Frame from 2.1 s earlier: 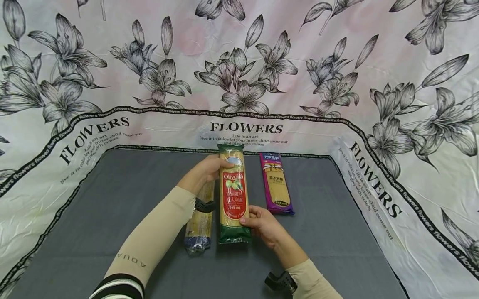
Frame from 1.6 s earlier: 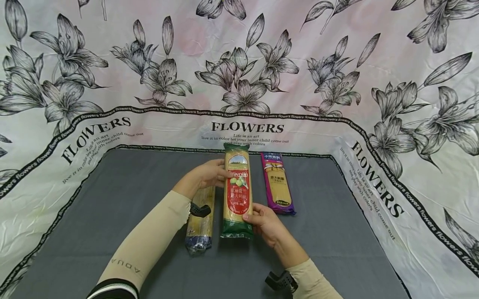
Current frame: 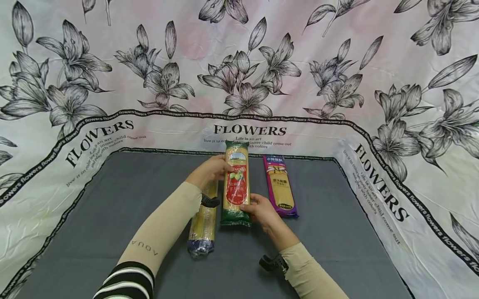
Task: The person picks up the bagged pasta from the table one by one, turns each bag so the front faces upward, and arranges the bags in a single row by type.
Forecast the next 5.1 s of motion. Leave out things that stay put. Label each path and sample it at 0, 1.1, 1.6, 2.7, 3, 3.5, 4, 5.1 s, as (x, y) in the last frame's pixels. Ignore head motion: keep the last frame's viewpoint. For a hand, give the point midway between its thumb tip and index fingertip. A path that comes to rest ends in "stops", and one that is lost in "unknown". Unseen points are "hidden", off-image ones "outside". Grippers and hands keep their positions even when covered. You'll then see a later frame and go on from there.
left hand: (238, 165) (237, 165) (237, 166) (237, 159) (232, 160) (220, 169) (216, 178) (206, 180)
right hand: (244, 200) (246, 197) (247, 196) (250, 194) (248, 193) (246, 197) (235, 209) (215, 230)

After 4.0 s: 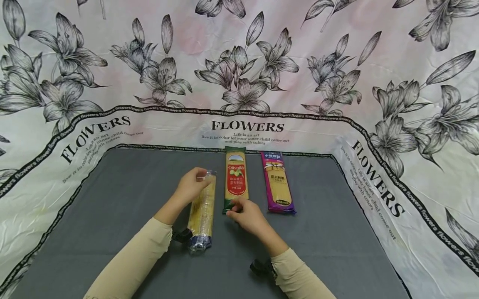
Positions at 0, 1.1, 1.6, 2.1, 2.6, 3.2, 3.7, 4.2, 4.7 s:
clear and blue spaghetti bag: (202, 211) (201, 211) (202, 211) (202, 210) (202, 207) (205, 197) stops
left hand: (213, 175) (203, 176) (204, 177) (206, 174) (204, 170) (203, 164) stops
right hand: (233, 206) (212, 226) (211, 226) (212, 225) (211, 225) (216, 213) (217, 210) stops

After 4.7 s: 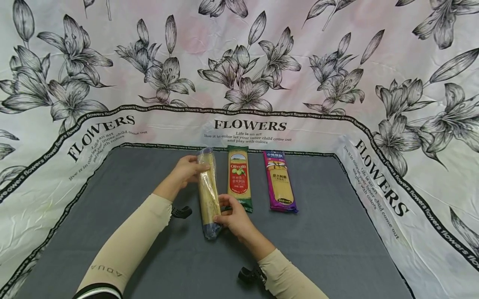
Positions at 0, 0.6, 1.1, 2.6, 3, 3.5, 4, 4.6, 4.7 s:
clear and blue spaghetti bag: (209, 194) (207, 188) (210, 188) (210, 186) (209, 184) (213, 184) (211, 188) (209, 187) (208, 185)
right hand: (219, 206) (222, 200) (219, 205) (221, 202) (224, 196) (222, 201) (221, 203) (221, 202) (223, 199)

